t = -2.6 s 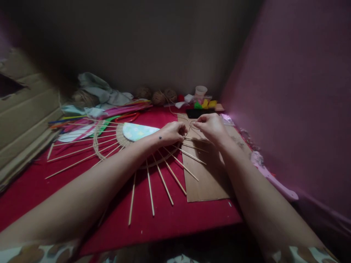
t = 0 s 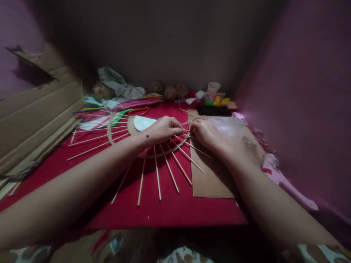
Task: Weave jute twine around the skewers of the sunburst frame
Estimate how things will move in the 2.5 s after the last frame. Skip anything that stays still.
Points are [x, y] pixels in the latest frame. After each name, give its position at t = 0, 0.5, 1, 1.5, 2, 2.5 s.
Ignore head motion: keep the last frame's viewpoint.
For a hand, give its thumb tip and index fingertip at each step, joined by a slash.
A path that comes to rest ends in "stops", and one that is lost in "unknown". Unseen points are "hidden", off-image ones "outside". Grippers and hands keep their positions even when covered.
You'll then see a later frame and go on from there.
jute twine strand: [186, 123] [184, 123] [181, 125] [184, 123] [186, 123] [185, 130]
left hand: [185, 132]/[184, 135] [180, 134]/[182, 135] [178, 139]/[179, 142] [177, 145]/[178, 148] [180, 130]/[184, 131] [185, 125]/[184, 130]
right hand: [195, 130]/[190, 133] [195, 131]/[190, 133] [193, 134]/[194, 137] [193, 133]/[193, 136] [195, 134]/[190, 134] [194, 140]/[190, 139]

